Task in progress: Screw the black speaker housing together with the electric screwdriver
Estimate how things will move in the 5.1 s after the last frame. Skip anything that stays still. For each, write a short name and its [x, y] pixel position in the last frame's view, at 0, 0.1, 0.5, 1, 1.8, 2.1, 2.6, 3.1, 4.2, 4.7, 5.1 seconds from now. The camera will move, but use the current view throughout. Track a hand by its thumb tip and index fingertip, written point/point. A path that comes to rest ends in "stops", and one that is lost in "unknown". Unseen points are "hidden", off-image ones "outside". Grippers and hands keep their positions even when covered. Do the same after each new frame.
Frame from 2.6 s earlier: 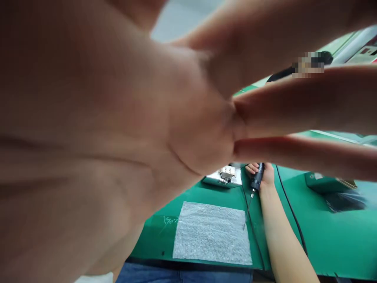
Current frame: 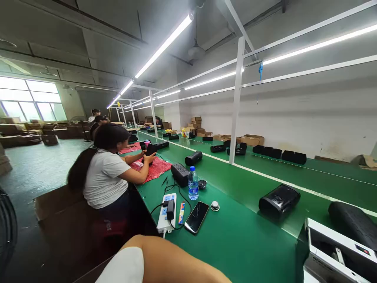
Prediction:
black electric screwdriver: hidden hidden hidden hidden outside outside outside outside [318, 248] [318, 252] outside

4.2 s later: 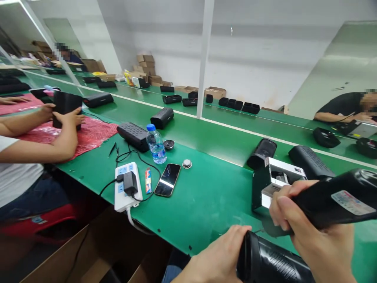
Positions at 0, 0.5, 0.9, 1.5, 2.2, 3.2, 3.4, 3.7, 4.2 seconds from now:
black electric screwdriver: [324, 204] [315, 204] outside outside outside outside outside outside outside
black speaker housing: [274, 266] [281, 274] [285, 279] [284, 280] [285, 282] [286, 282] [285, 280] [285, 280] outside
left hand: outside/[252, 228] outside/[249, 226] [237, 282]/[245, 225] [236, 282]/[246, 225] outside/[244, 227] outside/[249, 232] outside/[251, 233] outside/[251, 233] outside/[258, 236]
right hand: [277, 195]/[289, 197] [276, 194]/[282, 197] outside [370, 172]/outside [376, 178]/outside [333, 217]/[355, 227] [336, 222]/[358, 230] [331, 224]/[349, 229] [367, 204]/outside

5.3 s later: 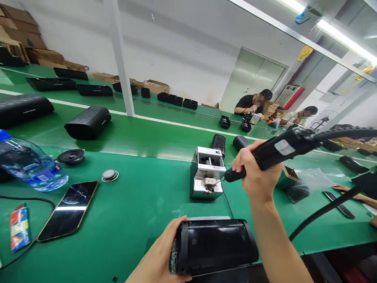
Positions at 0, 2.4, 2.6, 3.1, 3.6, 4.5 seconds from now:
black electric screwdriver: [268, 154] [292, 179] [291, 159] [256, 150] [254, 145] [260, 156]
left hand: [178, 274]/[186, 219] [185, 261]/[188, 215] [173, 273]/[182, 218] [177, 275]/[184, 219] [178, 276]/[184, 219] [179, 271]/[184, 219]
right hand: [241, 149]/[251, 152] [260, 173]/[265, 165] [259, 153]/[269, 154] [234, 146]/[240, 149] [232, 143]/[238, 143] [235, 156]/[242, 154]

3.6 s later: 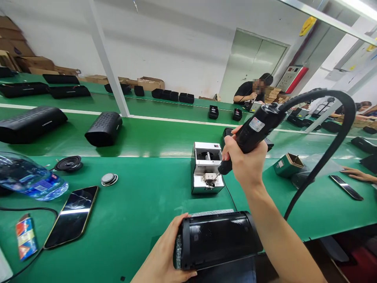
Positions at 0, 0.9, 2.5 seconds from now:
black electric screwdriver: [250, 136] [257, 148] [287, 177]
black speaker housing: [218, 241] [219, 239] [219, 232]
right hand: [226, 136]/[233, 135] [229, 151]/[238, 147] [261, 175]/[270, 173]

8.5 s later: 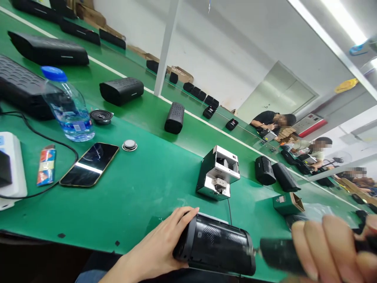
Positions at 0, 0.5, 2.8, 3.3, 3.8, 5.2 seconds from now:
black electric screwdriver: [327, 258] [295, 167] hidden outside outside outside
black speaker housing: [217, 245] [216, 244] [214, 243] hidden hidden [204, 239]
left hand: [178, 267]/[198, 210] [178, 264]/[198, 209] [181, 252]/[196, 209] unknown
right hand: [341, 230]/[353, 227] [270, 156]/[282, 158] unknown

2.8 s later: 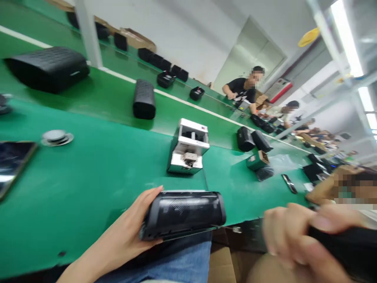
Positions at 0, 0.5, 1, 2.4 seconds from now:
black electric screwdriver: hidden [276, 221] [322, 232] [374, 232]
black speaker housing: [185, 213] hidden hidden [177, 212]

